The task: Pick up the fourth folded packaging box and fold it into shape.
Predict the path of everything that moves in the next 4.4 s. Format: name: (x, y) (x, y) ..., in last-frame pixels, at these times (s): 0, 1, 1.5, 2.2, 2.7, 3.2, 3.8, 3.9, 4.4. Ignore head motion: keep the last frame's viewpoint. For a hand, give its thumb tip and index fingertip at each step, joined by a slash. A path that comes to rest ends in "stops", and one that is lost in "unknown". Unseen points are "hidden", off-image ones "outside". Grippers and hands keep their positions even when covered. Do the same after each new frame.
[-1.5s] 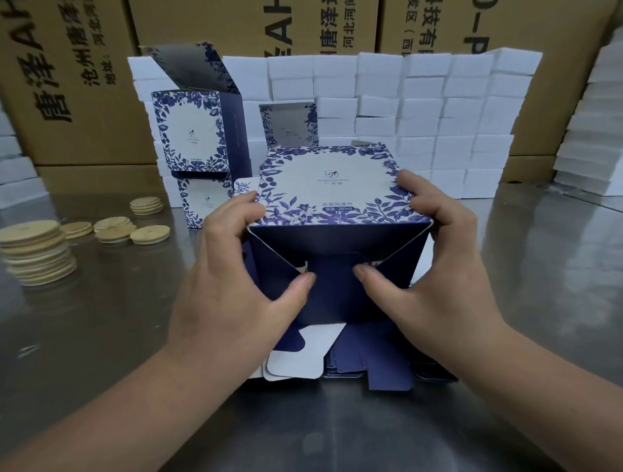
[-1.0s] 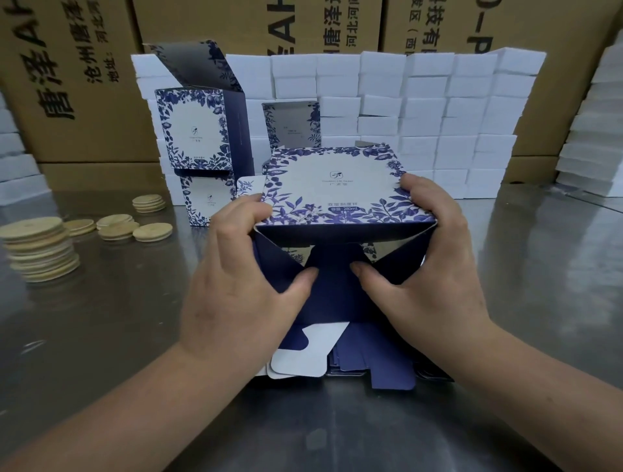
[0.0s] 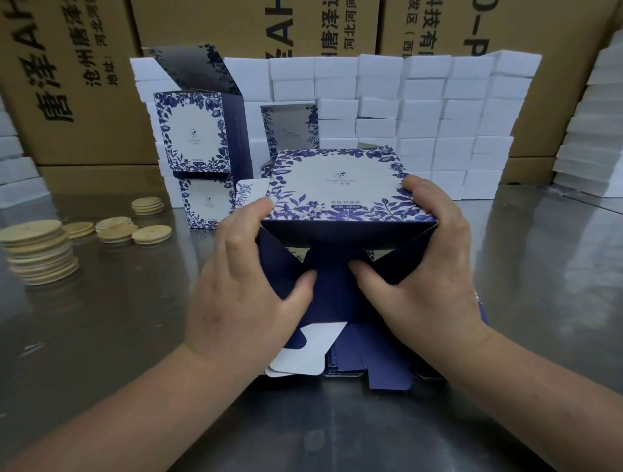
blue and white floral packaging box: (341, 232) (340, 226) (336, 227) (329, 227) (332, 244) (334, 249) (330, 242) stops
left hand: (314, 277)/(281, 199) (304, 289)/(271, 213) unknown
right hand: (356, 257)/(406, 178) (370, 271)/(371, 198) unknown

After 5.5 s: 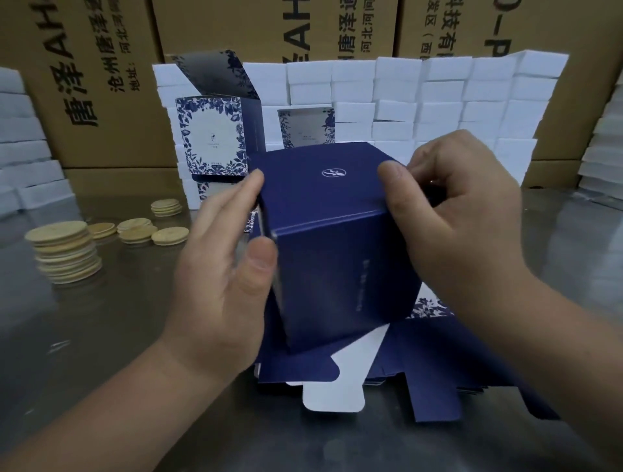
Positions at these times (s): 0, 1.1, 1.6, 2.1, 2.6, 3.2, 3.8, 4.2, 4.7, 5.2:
blue and white floral packaging box: (339, 243) (311, 242) (312, 241) (312, 242) (316, 229) (349, 241) (348, 236) (287, 46) (305, 0) (298, 55)
left hand: (270, 218)/(269, 164) (301, 240)/(285, 203) unknown
right hand: (389, 161)/(405, 197) (333, 201)/(334, 180) (349, 193)/(338, 184) (377, 174)/(362, 173) (385, 179)/(379, 154) (392, 225)/(403, 230) (390, 228)/(415, 254) (362, 226)/(349, 236) (354, 241)/(348, 253) (349, 243)/(343, 255)

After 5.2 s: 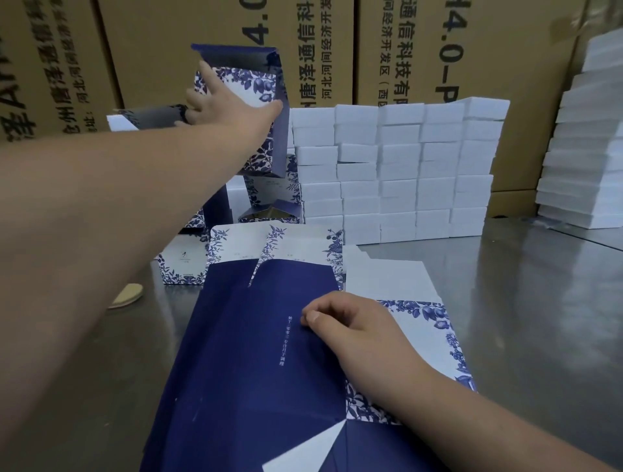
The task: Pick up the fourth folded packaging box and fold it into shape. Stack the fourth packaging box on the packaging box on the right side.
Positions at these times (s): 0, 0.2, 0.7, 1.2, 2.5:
blue and white floral packaging box: (245, 112) (242, 98) (249, 109) (252, 165) (259, 178)
blue and white floral packaging box: (311, 355) (311, 355) (311, 355) (311, 355) (322, 340)
left hand: (280, 100)/(198, 64) (271, 82)/(190, 46) (279, 95)/(204, 67) (285, 152)/(220, 135) (186, 327)/(204, 331)
right hand: (304, 311)/(297, 326) (302, 313)/(297, 329) (300, 313)/(298, 330) (299, 313)/(299, 334) (344, 238)/(334, 251)

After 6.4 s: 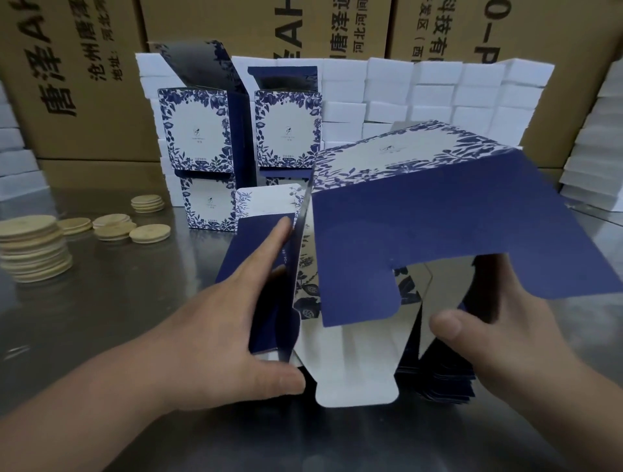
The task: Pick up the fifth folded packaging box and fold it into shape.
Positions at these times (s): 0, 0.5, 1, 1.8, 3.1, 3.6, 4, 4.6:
blue and white floral packaging box: hidden (366, 231) (338, 227) (347, 229) (334, 228) (316, 226) (305, 205) (368, 248)

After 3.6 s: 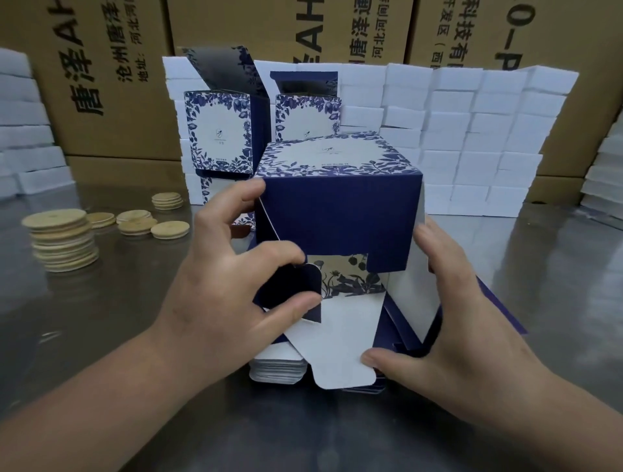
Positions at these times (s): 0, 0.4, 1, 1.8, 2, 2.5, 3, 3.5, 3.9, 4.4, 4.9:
blue and white floral packaging box: (339, 229) (330, 208) (390, 251) (390, 246) (372, 236) (363, 243) (364, 244) (364, 246) (368, 250) (369, 236) (381, 227)
left hand: (316, 289)/(300, 248) (312, 275)/(303, 253) (356, 386)/(358, 318) (338, 359)/(344, 300) (327, 311)/(314, 288) (331, 293)/(296, 206) (333, 279)/(304, 212) (333, 274)/(306, 213) (332, 271)/(306, 214) (332, 280)/(266, 175) (317, 284)/(292, 207)
right hand: (361, 376)/(387, 226) (377, 365)/(412, 209) (409, 297)/(517, 173) (409, 300)/(476, 180) (398, 303)/(445, 196) (373, 304)/(420, 218) (375, 284)/(419, 216) (375, 284)/(417, 224) (378, 281)/(419, 229) (369, 287)/(459, 186) (465, 254)/(434, 209)

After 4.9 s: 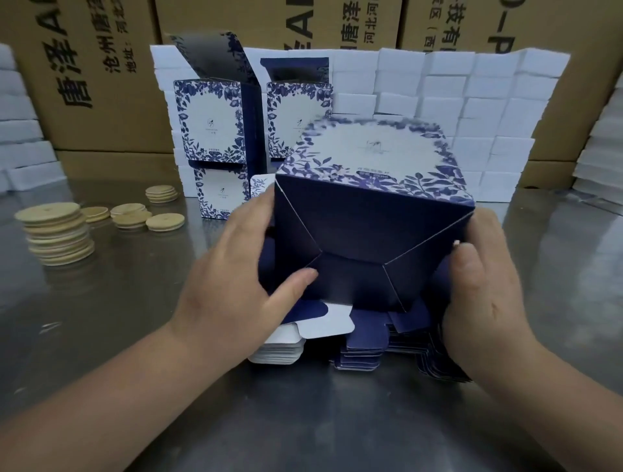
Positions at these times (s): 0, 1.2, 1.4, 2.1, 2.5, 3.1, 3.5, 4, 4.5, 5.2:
blue and white floral packaging box: (372, 209) (354, 226) (356, 227) (353, 226) (361, 229) (345, 232) (356, 224) (357, 207) (386, 209) (380, 224)
left hand: (311, 268)/(284, 192) (312, 227)/(312, 168) (300, 217)/(307, 171) (296, 242)/(267, 155) (300, 243)/(290, 161) (284, 204)/(287, 165) (294, 181)/(299, 136) (277, 137)/(246, 109) (405, 217)/(386, 193) (374, 202)/(370, 176)
right hand: (452, 231)/(424, 190) (422, 197)/(410, 165) (423, 165)/(417, 162) (430, 166)/(393, 159) (419, 187)/(409, 169) (421, 175)/(406, 144) (433, 183)/(424, 156) (444, 193)/(421, 160) (459, 178)/(481, 118) (397, 209)/(410, 171)

